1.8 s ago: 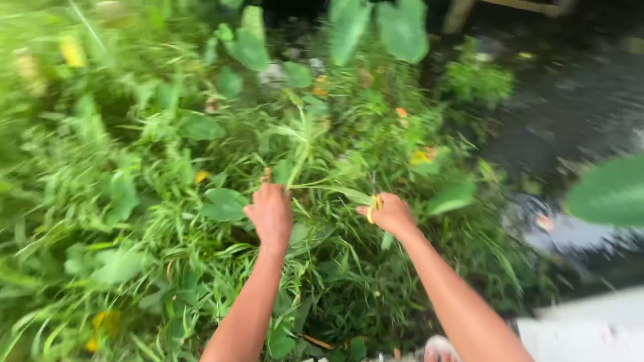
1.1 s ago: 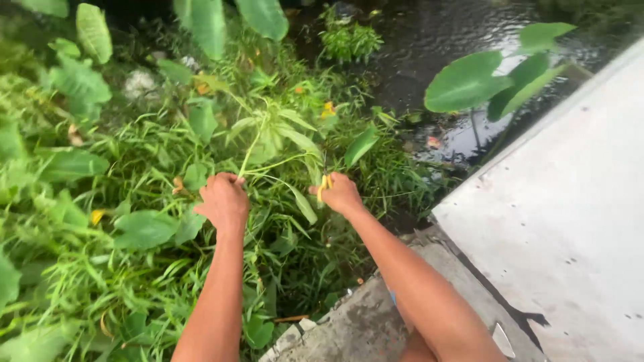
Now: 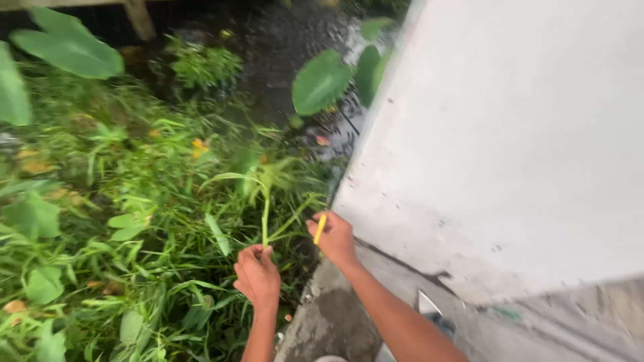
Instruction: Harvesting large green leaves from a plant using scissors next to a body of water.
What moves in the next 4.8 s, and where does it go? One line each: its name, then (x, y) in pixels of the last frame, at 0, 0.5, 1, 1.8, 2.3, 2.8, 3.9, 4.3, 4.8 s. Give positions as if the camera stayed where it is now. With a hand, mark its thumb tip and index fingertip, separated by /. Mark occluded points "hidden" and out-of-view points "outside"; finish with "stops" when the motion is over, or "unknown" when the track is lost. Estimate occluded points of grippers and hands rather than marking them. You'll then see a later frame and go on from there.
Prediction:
yellow-handled scissors: (321, 224) (330, 228) (294, 235) (176, 297) (175, 284) (160, 289) (174, 265) (186, 264) (186, 263)
leafy green plant stem: (267, 206) (279, 210) (224, 226) (95, 242) (123, 238) (118, 250) (90, 264) stops
left hand: (266, 249)/(261, 250) (280, 250)/(274, 252) (227, 263)/(220, 267) (114, 291)/(102, 299) (137, 286)/(128, 287) (143, 292)/(137, 292) (133, 313)/(126, 313) (131, 316)/(123, 317) (127, 314)/(121, 315)
right hand: (309, 223)/(312, 222) (317, 229)/(321, 223) (279, 239)/(291, 225) (161, 323)/(173, 320) (161, 304)/(171, 311) (145, 312)/(162, 312) (155, 277)/(164, 286) (169, 283)/(186, 285) (164, 284)/(184, 283)

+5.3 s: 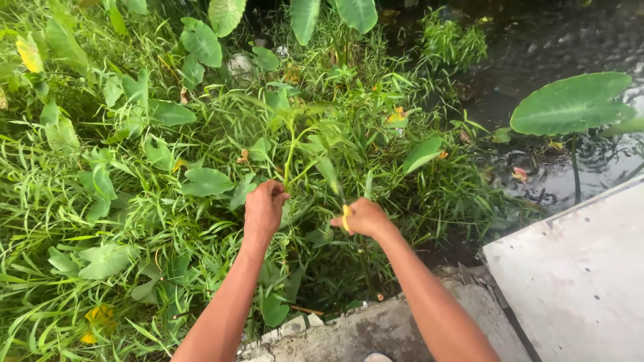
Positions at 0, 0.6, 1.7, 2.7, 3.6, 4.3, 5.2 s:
yellow-handled scissors: (345, 211) (348, 184) (346, 198) (346, 187) (348, 196) (343, 198) (340, 203)
leafy green plant stem: (292, 151) (299, 151) (275, 152) (289, 152) (291, 158) (289, 162) (282, 162)
left hand: (289, 198)/(286, 195) (292, 196)/(288, 194) (279, 199)/(276, 200) (284, 200)/(281, 199) (275, 204)/(273, 201) (277, 210)/(277, 206) (273, 209)/(273, 206)
right hand: (331, 226)/(346, 229) (331, 181)/(329, 194) (326, 204)/(333, 213) (332, 187)/(329, 199) (336, 200)/(336, 210) (326, 203)/(329, 213) (318, 217)/(330, 219)

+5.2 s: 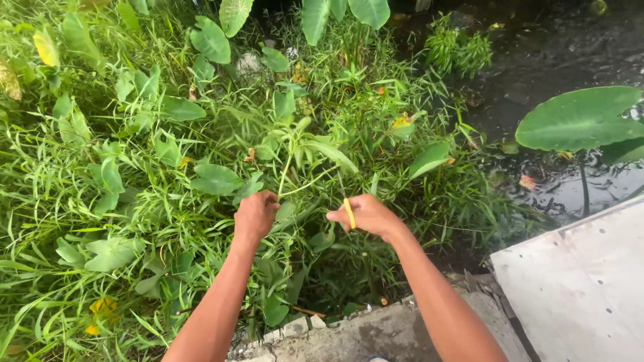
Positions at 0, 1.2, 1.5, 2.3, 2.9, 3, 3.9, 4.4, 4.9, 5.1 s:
yellow-handled scissors: (347, 204) (334, 213) (331, 222) (336, 212) (324, 216) (325, 215) (318, 219) (344, 208) (340, 196) (344, 197)
leafy green plant stem: (290, 161) (310, 164) (309, 165) (317, 167) (325, 163) (321, 164) (314, 165) (304, 166) (320, 170) (323, 174)
left hand: (279, 208)/(279, 204) (289, 206)/(289, 202) (289, 205)/(288, 201) (297, 208)/(297, 204) (306, 208)/(305, 204) (305, 207)/(304, 203) (309, 206)/(308, 202) (293, 208)/(294, 203) (290, 213)/(291, 208) (289, 214)/(291, 209)
right hand: (326, 217)/(336, 220) (312, 220)/(326, 228) (310, 229)/(323, 237) (317, 214)/(326, 224) (304, 216)/(314, 231) (304, 218)/(316, 231) (298, 222)/(309, 235) (325, 207)/(332, 219) (324, 210)/(345, 204) (325, 206)/(345, 205)

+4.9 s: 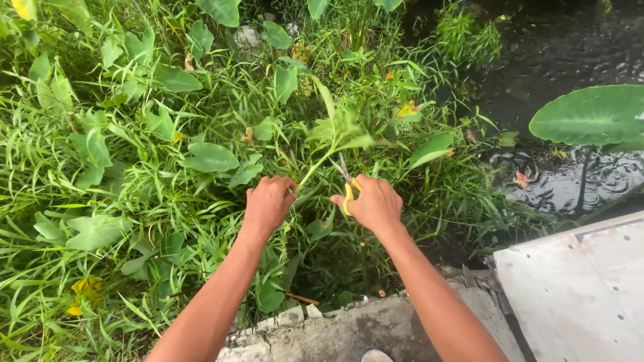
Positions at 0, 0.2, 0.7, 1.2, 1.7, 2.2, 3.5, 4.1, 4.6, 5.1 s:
yellow-handled scissors: (349, 185) (353, 186) (359, 186) (357, 195) (355, 190) (354, 191) (368, 190) (354, 208) (349, 218) (338, 219)
leafy green plant stem: (326, 156) (329, 160) (330, 159) (323, 152) (329, 158) (336, 160) (327, 164) (327, 175) (318, 180) (330, 192)
left hand: (293, 199)/(294, 194) (292, 201)/(294, 195) (292, 199)/(292, 193) (286, 193)/(286, 188) (291, 193)/(291, 188) (297, 195)/(297, 188) (304, 196)/(305, 190) (297, 192)/(303, 191) (304, 187)/(309, 183) (317, 203)/(316, 198)
right hand: (333, 199)/(354, 193) (334, 195)/(353, 195) (340, 190)/(355, 199) (334, 202)/(343, 206) (335, 194)/(343, 204) (330, 193)/(339, 204) (346, 188)/(350, 196) (331, 217)/(343, 220) (326, 225)/(339, 232) (318, 228)/(329, 236)

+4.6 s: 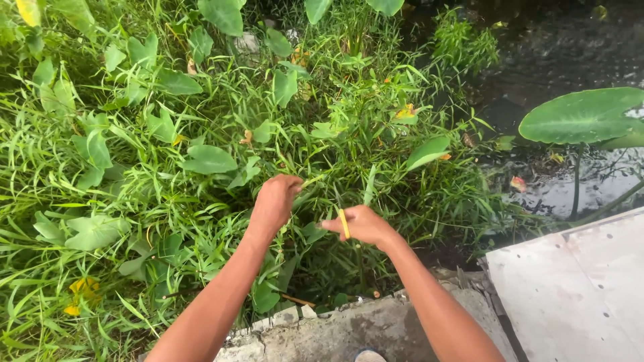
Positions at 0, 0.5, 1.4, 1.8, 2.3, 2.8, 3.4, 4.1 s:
yellow-handled scissors: (342, 217) (330, 218) (339, 216) (349, 213) (284, 220) (295, 224) (319, 211) (292, 243)
leafy green plant stem: (313, 181) (325, 192) hidden hidden hidden hidden hidden hidden
left hand: (299, 188)/(304, 184) (311, 203)/(311, 199) (310, 221)/(287, 169) (317, 227)/(306, 220) (279, 226)/(280, 229) (180, 252)/(187, 256) (231, 250)/(229, 248) (276, 237)/(276, 240)
right hand: (319, 225)/(332, 231) (311, 227)/(322, 235) (317, 224)/(327, 226) (329, 223)/(347, 206) (283, 235)/(287, 203) (295, 239)/(298, 224) (328, 220)/(326, 207) (298, 252)/(296, 230)

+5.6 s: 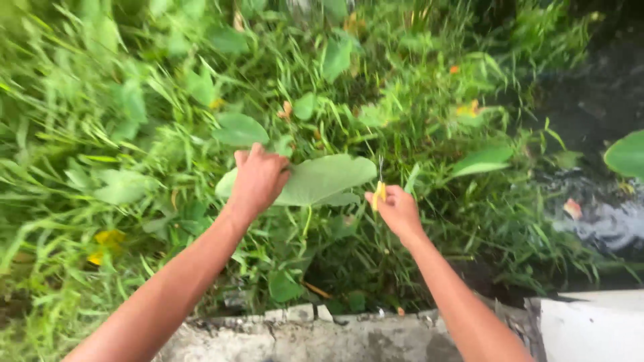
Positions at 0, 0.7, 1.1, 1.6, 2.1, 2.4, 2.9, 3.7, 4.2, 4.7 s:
yellow-handled scissors: (379, 189) (397, 207) (367, 212) (392, 210) (389, 215) (413, 221) (403, 210) (394, 206) (397, 224) (387, 217)
large green taro leaf: (302, 181) (321, 159) (346, 160) (359, 189) (362, 169) (342, 180) (349, 172) (346, 171) (323, 187) (330, 190)
left hand: (287, 176)/(283, 175) (315, 152)/(311, 157) (338, 169)/(335, 176) (356, 169)/(353, 178) (362, 175)/(359, 181) (331, 157)/(337, 155) (327, 150)/(333, 153) (340, 160)/(347, 168) (341, 167)/(334, 165) (340, 165)/(331, 172)
right hand: (368, 196)/(378, 192) (394, 227)/(403, 218) (363, 223)/(386, 207) (393, 222)/(411, 204) (398, 216)/(405, 213) (398, 235)/(412, 227) (389, 233)/(400, 205) (379, 216)/(384, 212) (384, 241)/(389, 229) (377, 238)/(376, 224)

